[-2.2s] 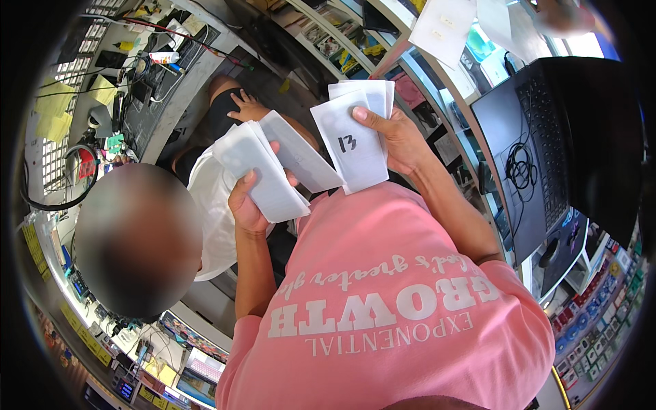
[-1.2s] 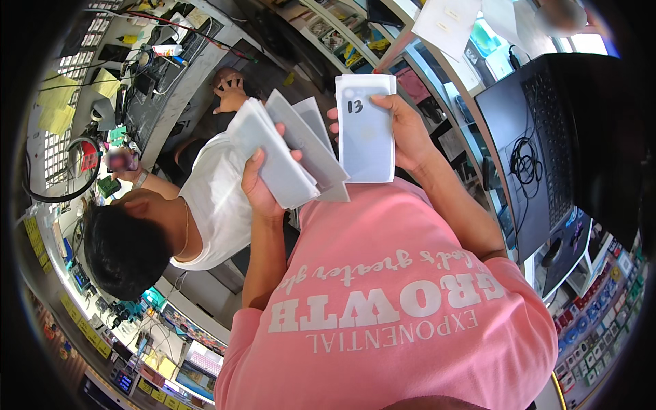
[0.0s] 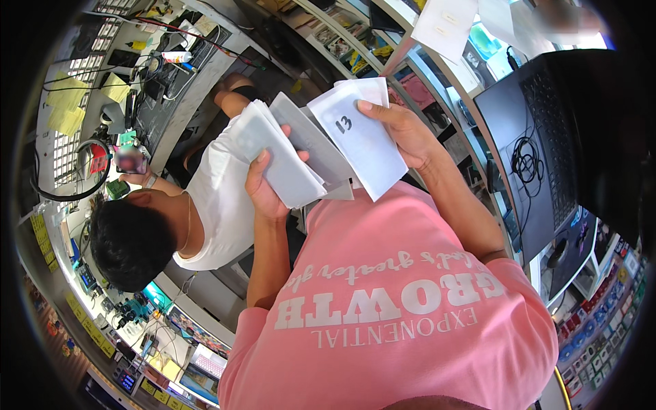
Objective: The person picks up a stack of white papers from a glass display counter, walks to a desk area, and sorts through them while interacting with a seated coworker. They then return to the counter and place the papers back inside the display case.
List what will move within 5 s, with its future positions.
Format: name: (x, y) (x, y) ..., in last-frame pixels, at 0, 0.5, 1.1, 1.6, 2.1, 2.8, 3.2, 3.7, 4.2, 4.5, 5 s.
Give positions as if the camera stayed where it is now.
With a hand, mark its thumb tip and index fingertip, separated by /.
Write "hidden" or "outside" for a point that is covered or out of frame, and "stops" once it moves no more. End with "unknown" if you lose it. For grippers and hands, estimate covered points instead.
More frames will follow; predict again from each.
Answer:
thick stack of white paper sleeves: (279, 156) (280, 157) (284, 154) (281, 149) (282, 148) (260, 109) (388, 3) (327, 22) (304, 46) (221, 103) (173, 173)
thin stack of white and pinkish paper sleeves: (361, 137) (354, 136) (368, 125) (372, 132) (363, 134) (416, 96) (474, 27) (503, 44) (423, 55) (312, 5) (197, 68)
left hand: (259, 153)/(274, 126) (261, 155)/(281, 129) (265, 150)/(279, 124) (262, 145)/(281, 120) (261, 144)/(283, 117) (236, 105)/(265, 66) outside (295, 9)/outside (270, 49)/(326, 16) (201, 111)/(234, 61) (156, 179)/(169, 137)
right hand: (363, 104)/(345, 111) (347, 114)/(336, 118) (373, 89)/(355, 111) (379, 102)/(348, 105) (363, 109)/(344, 113) (431, 77)/(417, 69) (475, 18)/(469, 21) (506, 52)/(503, 43) (443, 61)/(437, 45) (323, 30)/(304, 34) (200, 72)/(197, 70)

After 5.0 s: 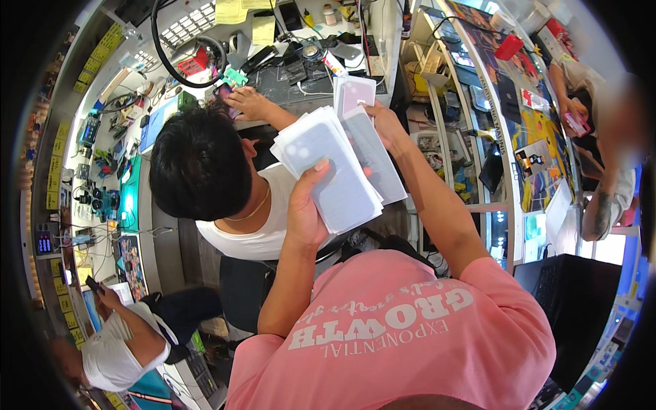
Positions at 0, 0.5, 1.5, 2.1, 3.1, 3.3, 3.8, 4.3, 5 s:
thick stack of white paper sleeves: (330, 170) (336, 199) (336, 209) (355, 159) (435, 234) (442, 247) (435, 247) (433, 242) (434, 239)
thin stack of white and pinkish paper sleeves: (355, 96) (367, 101) (346, 118) (303, 155) stops
left hand: (323, 163)/(343, 140) (325, 203)/(332, 175) (330, 210)/(337, 187) (356, 153)/(353, 147) (430, 229)/(428, 214) (439, 238)/(435, 224) (438, 241)/(437, 227) (434, 232)/(436, 223) (419, 220)/(424, 213)
right hand: (361, 104)/(356, 98) (372, 97)/(364, 94) (350, 114)/(341, 108) (375, 118)/(367, 121) (470, 241)/(467, 222) (481, 248)/(474, 231) (463, 252)/(459, 236) (461, 247)/(454, 234) (472, 248)/(462, 235)

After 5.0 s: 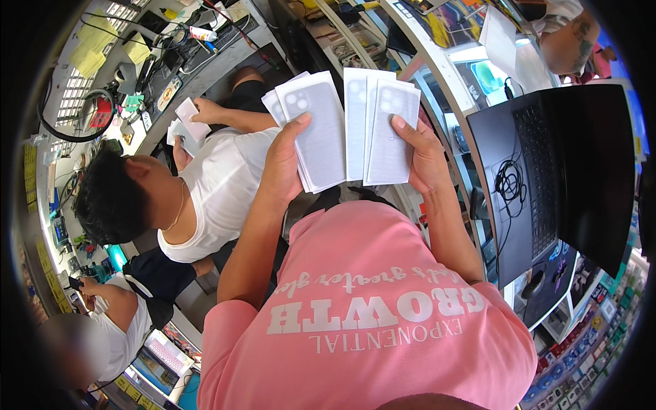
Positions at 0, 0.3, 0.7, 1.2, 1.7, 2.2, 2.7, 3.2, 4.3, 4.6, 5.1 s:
thick stack of white paper sleeves: (342, 129) (343, 130) (342, 133) (345, 134) (345, 132) (347, 133) (353, 131) (354, 126) (342, 127) (365, 137) (367, 134)
thin stack of white and pinkish paper sleeves: (190, 123) (190, 123) (190, 123) (190, 123) (190, 123) (190, 123) (190, 123) (190, 123) (190, 123) (190, 123) (303, 138)
left hand: (304, 116)/(321, 109) (308, 117)/(326, 110) (331, 133)/(335, 119) (336, 135)/(340, 121) (331, 133)/(340, 121) (332, 132)/(343, 120) (339, 130)/(352, 123) (341, 128)/(352, 119) (330, 113)/(343, 111) (344, 133)/(337, 125) (258, 137)/(255, 118)
right hand: (396, 118)/(384, 110) (406, 111)/(381, 107) (395, 115)/(369, 113) (400, 110)/(375, 108) (404, 107)/(377, 106) (400, 111)/(378, 111) (400, 113)/(382, 111) (404, 104)/(386, 104) (380, 112)/(363, 109) (379, 123)/(359, 124) (385, 118)/(361, 120)

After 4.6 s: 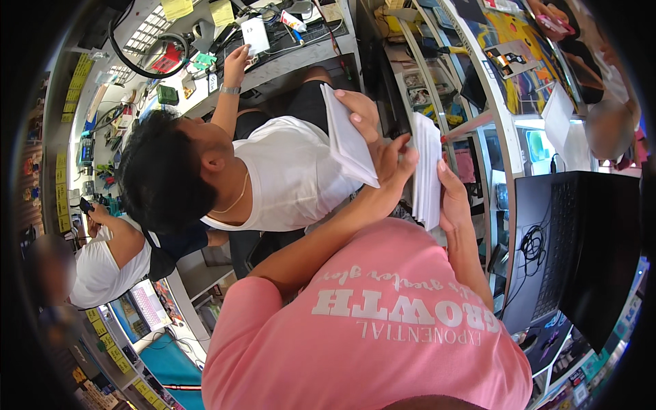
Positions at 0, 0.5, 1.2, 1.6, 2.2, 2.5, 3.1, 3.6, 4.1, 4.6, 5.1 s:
thick stack of white paper sleeves: (426, 170) (429, 168) (455, 186) (465, 204) (491, 285) (486, 330) (483, 343) (490, 327) (472, 375) outside outside
thin stack of white and pinkish paper sleeves: (348, 137) (372, 153) (377, 129) (406, 139) (497, 235) (499, 300) (496, 317) (495, 280) (495, 332) (449, 403) outside
left hand: (414, 161)/(404, 151) (344, 137)/(351, 119) (374, 122)/(395, 109) (418, 128)/(434, 127) (512, 236)/(519, 241) (512, 306)/(512, 309) (507, 326)/(506, 330) (512, 290)/(511, 283) (513, 343)/(506, 341) outside outside
right hand: (442, 162)/(424, 157) (449, 158)/(427, 153) (471, 180)/(441, 171) (477, 204)/(458, 175) (497, 294)/(507, 270) (491, 341)/(502, 316) (490, 354)/(501, 326) (491, 337)/(500, 312) (473, 382)/(481, 363) outside outside

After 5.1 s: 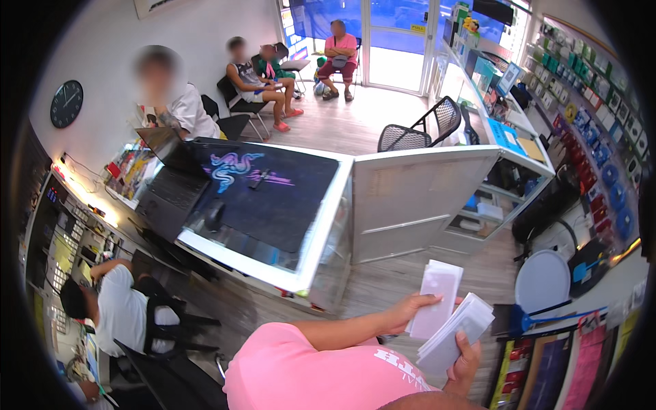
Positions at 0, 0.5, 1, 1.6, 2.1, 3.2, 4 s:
thick stack of white paper sleeves: (455, 334) (549, 296) (571, 219) (558, 184) (541, 159) (515, 112) hidden
thin stack of white and pinkish paper sleeves: (436, 299) (525, 268) (548, 228) (560, 199) (543, 160) (511, 108) (486, 93)
left hand: (447, 299)/(459, 295) (532, 278)/(534, 282) (553, 213)/(556, 231) (561, 180)/(555, 185) (538, 148)/(536, 152) (512, 104)/(510, 108) (482, 90)/(483, 94)
right hand: (469, 334)/(469, 320) (561, 294)/(555, 289) (579, 212)/(571, 209) (566, 171)/(559, 168) (546, 150)/(541, 150) (518, 106)/(515, 108) (459, 67)/(457, 67)

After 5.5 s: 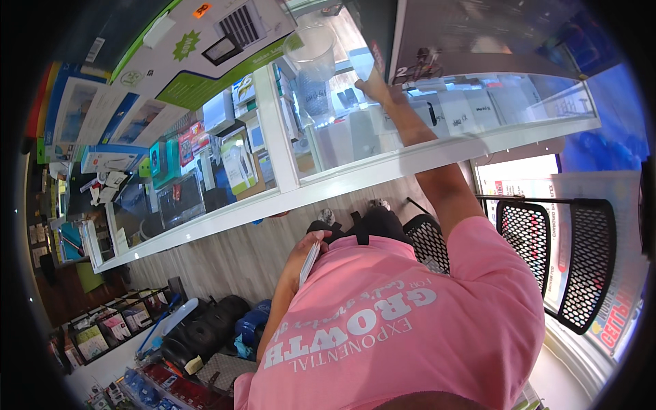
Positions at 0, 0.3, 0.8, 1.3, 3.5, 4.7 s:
thick stack of white paper sleeves: (362, 66) (312, 90) (308, 90) (317, 100) hidden hidden
thin stack of white and pinkish paper sleeves: (309, 262) (312, 268) (308, 271) (324, 256) (412, 168) hidden
left hand: (321, 233)/(330, 236) (321, 239)/(329, 243) (318, 241)/(327, 245) (340, 226)/(347, 233) (389, 144)/(393, 152) (340, 192)/(348, 194)
right hand: (355, 78)/(367, 63) (301, 107)/(313, 76) (300, 109)/(312, 79) (358, 79)/(369, 60) (412, 184)/(418, 152) (405, 54)/(419, 51)

